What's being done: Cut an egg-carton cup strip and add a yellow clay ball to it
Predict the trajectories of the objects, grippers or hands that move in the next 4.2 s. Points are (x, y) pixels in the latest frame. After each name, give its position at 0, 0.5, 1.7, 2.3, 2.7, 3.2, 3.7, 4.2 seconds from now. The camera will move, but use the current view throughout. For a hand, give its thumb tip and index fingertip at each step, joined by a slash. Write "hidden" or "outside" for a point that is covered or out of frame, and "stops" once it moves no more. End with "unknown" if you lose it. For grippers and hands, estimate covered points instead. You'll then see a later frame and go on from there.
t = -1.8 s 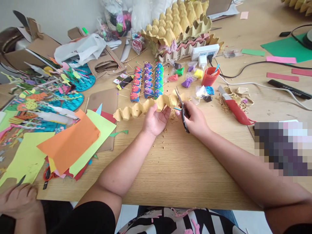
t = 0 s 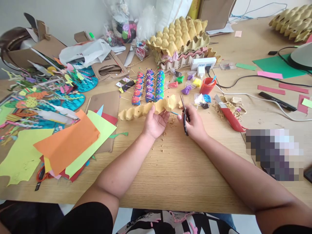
left hand: (154, 102)/(162, 101) (145, 100)/(162, 102) (144, 102)/(161, 102) (146, 101)/(162, 104) stops
right hand: (174, 116)/(180, 112) (172, 120)/(176, 111) (171, 122)/(177, 115) (171, 122)/(177, 116) (172, 120)/(177, 117) (171, 122)/(177, 117) (172, 119)/(178, 116) (171, 118)/(177, 116)

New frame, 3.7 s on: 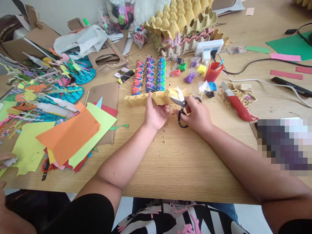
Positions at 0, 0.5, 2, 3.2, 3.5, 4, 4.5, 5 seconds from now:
yellow egg-carton strip: (153, 98) (152, 98) (152, 98) (153, 97) (154, 97) (155, 97) (154, 92) (181, 97)
black-handled scissors: (183, 105) (183, 104) (183, 104) (185, 105) (185, 105) (191, 103) (197, 99) (204, 93)
left hand: (148, 89)/(163, 94) (148, 90)/(162, 94) (149, 92)/(162, 92) (150, 93)/(164, 93) (151, 93)/(164, 93) (154, 94)/(163, 94) (161, 101)/(161, 93) (171, 114)/(175, 107)
right hand: (174, 109)/(181, 106) (174, 108)/(180, 106) (174, 108)/(182, 109) (173, 110)/(182, 107) (174, 110)/(183, 110) (177, 102)/(185, 105) (182, 97)/(187, 100) (196, 90)/(191, 92)

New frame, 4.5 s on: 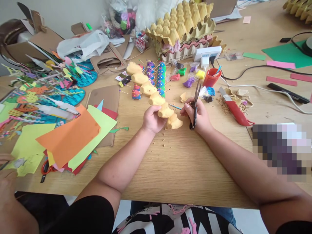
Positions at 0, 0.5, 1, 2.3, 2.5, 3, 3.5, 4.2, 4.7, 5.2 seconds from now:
yellow egg-carton strip: (154, 96) (180, 102) (182, 113) (156, 105) (155, 104) (157, 100) (155, 99) (152, 100) (154, 102) (155, 103)
black-handled scissors: (195, 104) (202, 99) hidden hidden (193, 107) (193, 106) (183, 109) (181, 110) (182, 108) (184, 110)
left hand: (161, 105)/(161, 98) (170, 118)/(174, 111) (171, 122)/(180, 106) (155, 94)/(169, 97) (151, 93)/(167, 95) (151, 94)/(162, 90) (146, 94)/(160, 91) (142, 93)/(156, 92) (147, 94)/(160, 92) (149, 93)/(162, 93)
right hand: (181, 103)/(185, 105) (194, 96)/(189, 97) unknown

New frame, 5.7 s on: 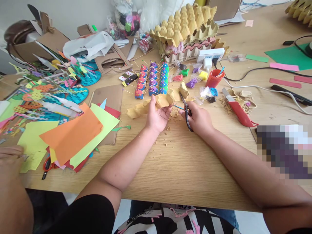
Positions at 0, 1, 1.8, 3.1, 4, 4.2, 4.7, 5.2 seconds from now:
yellow egg-carton strip: (157, 103) (155, 101) (156, 100) (157, 101) (154, 98) (152, 98) (147, 99) (145, 100)
left hand: (151, 93)/(164, 93) (152, 93)/(163, 92) (154, 92)/(163, 91) (150, 93)/(166, 94) (151, 93)/(162, 94) (148, 92)/(161, 93) (148, 92)/(157, 91) (147, 93)/(155, 91)
right hand: (178, 109)/(183, 111) (175, 111)/(183, 113) (177, 108)/(185, 113) (175, 110)/(183, 115) (173, 111)/(182, 116) (173, 112)/(183, 117) stops

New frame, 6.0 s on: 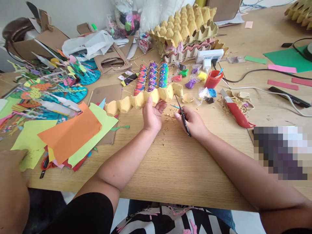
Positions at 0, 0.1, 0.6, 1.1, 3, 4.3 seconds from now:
left hand: (146, 91)/(155, 90) (147, 92)/(155, 90) (153, 94)/(158, 91) (159, 95)/(161, 94) (155, 95)/(161, 95) (155, 98)/(157, 91)
right hand: (170, 114)/(180, 118) (171, 114)/(180, 118) (173, 111)/(180, 116) stops

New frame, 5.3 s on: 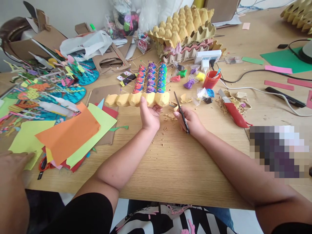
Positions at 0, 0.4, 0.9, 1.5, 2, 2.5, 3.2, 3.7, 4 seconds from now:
yellow egg-carton strip: (138, 99) (136, 100) (134, 100) (134, 100) (135, 100) (134, 99) (131, 99) stops
black-handled scissors: (180, 110) (177, 115) (174, 117) (174, 117) (175, 116) (175, 116) (175, 116) (178, 118) (188, 113)
left hand: (137, 94)/(152, 93) (139, 93)/(150, 92) (140, 96)/(144, 91) (138, 95)/(143, 91) (137, 94)/(145, 90) (138, 95)/(144, 89) (141, 93)/(140, 88) (139, 93)/(140, 91) (139, 93)/(141, 92)
right hand: (170, 111)/(177, 116) (168, 118)/(174, 119) (173, 120)/(175, 117) (171, 122)/(176, 118) (172, 120)/(176, 117) (174, 119)/(177, 118) (176, 120)/(179, 115) (181, 122)/(180, 115) (190, 117)/(190, 112)

